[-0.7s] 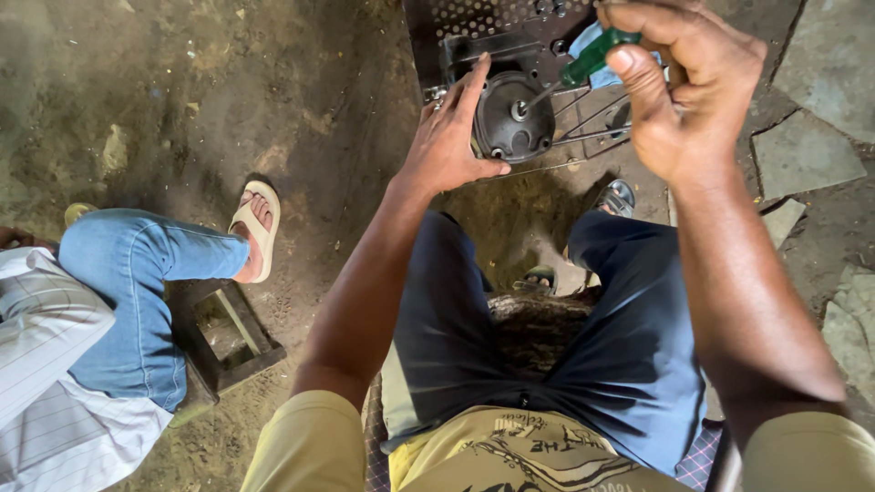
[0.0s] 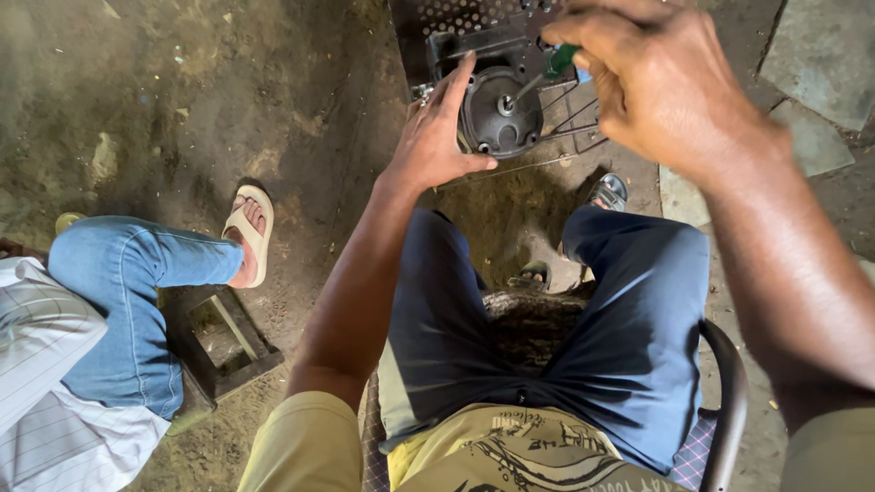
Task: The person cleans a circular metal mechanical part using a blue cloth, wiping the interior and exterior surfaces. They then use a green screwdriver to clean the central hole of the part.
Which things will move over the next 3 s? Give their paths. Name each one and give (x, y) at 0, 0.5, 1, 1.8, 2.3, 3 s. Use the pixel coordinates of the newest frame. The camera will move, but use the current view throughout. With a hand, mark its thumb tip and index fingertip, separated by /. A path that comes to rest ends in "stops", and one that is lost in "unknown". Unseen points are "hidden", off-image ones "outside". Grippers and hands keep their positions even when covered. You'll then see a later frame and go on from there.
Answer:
green-handled screwdriver: (552, 68) (568, 66) (576, 63) (563, 52) (568, 54) (561, 52)
left hand: (488, 166)/(463, 53) (485, 151)/(467, 69) (491, 131)/(469, 69) (491, 169)/(467, 71) (490, 173)/(468, 77) (488, 178)/(463, 80)
right hand: (592, 53)/(561, 35) (597, 60)/(580, 41) (595, 52)/(588, 33) (562, 54)/(593, 20) (561, 75)/(594, 18) (559, 66)/(591, 16)

